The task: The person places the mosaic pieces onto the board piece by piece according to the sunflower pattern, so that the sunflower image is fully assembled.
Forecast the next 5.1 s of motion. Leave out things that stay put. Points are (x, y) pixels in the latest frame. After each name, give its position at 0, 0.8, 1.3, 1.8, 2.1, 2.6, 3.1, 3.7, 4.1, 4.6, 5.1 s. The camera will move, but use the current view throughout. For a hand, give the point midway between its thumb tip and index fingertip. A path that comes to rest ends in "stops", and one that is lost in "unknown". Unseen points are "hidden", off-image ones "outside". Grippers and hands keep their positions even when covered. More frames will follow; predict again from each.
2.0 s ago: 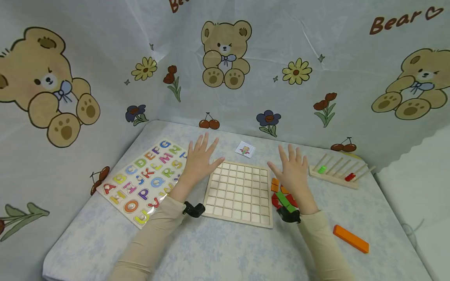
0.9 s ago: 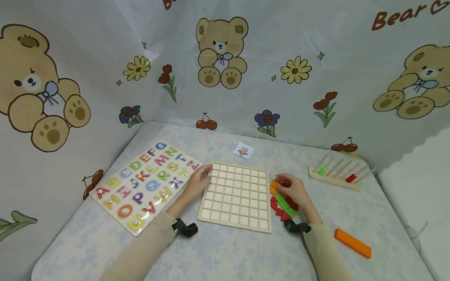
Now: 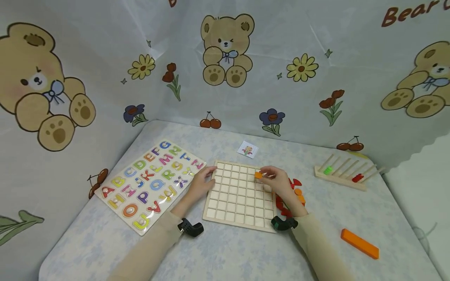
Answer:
orange square tile: (258, 175) (243, 176) stops
red triangle tile: hidden (289, 181) (290, 180) (290, 179) (288, 177) (254, 174) (252, 175) stops
right hand: (263, 175) (246, 176) (278, 173) (290, 179) (286, 176) (254, 175) (251, 175) (254, 173) (288, 175) (295, 184) (295, 183)

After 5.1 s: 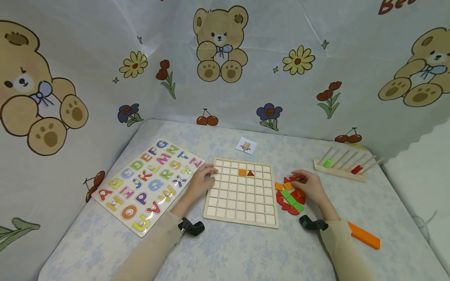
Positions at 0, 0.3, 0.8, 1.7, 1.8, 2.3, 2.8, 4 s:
red triangle tile: (292, 179) (274, 172) (235, 169) stops
orange square tile: (278, 187) (278, 187) (278, 187) (278, 187) (278, 187) (279, 186) (280, 183) (233, 179)
right hand: (295, 178) (275, 171) (236, 169) (266, 173) (274, 176) (282, 184) (281, 181) (245, 177)

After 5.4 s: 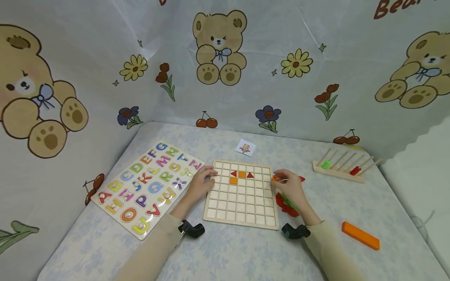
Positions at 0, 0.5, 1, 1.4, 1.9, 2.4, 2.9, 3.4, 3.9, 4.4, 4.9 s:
orange round tile: (276, 180) (242, 181) stops
orange square tile: (300, 194) (300, 194) (300, 194) (300, 194) (300, 194) (290, 183) (251, 182) stops
right hand: (276, 178) (243, 180) (255, 180) (300, 192) (303, 193) (293, 178) (255, 177) (247, 179) (246, 180) (285, 179) (287, 184)

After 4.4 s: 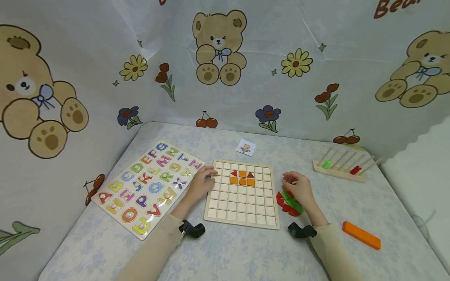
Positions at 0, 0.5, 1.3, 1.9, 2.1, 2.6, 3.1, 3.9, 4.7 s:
orange square tile: (288, 186) (289, 183) (242, 188) stops
red triangle tile: (288, 182) (288, 182) (288, 182) (288, 182) (288, 182) (290, 178) (252, 188) stops
right hand: (286, 179) (288, 184) (242, 188) (272, 175) (289, 176) (288, 177) (254, 187) (285, 174) (281, 193)

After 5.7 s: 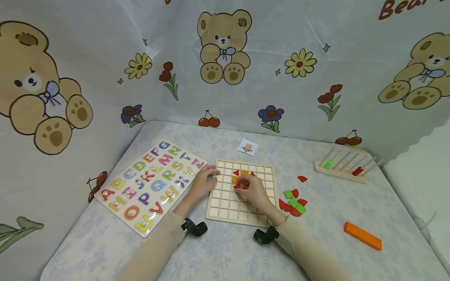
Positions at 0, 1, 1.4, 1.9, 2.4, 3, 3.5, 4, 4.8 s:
green square tile: (288, 194) (288, 194) (288, 194) (288, 193) (258, 195) (244, 196) stops
green square tile: (301, 208) (301, 208) (301, 208) (301, 208) (301, 208) (301, 208) (301, 209) (301, 209) (250, 207)
right hand: (239, 187) (238, 187) (273, 185) (291, 191) (261, 195) (246, 198) (286, 199) (303, 209) (253, 206)

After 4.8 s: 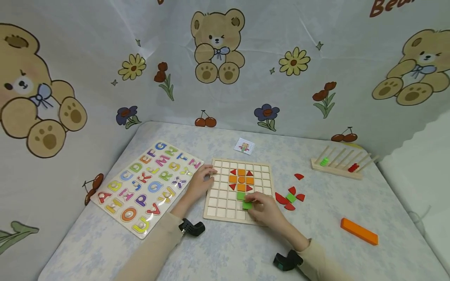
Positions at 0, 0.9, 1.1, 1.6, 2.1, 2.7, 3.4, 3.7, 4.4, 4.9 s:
green square tile: (291, 197) (291, 197) (291, 197) (290, 194) (242, 216) stops
red quarter-circle tile: (278, 197) (278, 197) (278, 197) (278, 197) (278, 197) (278, 197) (279, 194) (282, 192) (253, 197) (251, 197)
right hand: (250, 205) (283, 194) (297, 197) (293, 196) (244, 217) (247, 211) (279, 192) (284, 192) (256, 197) (269, 189)

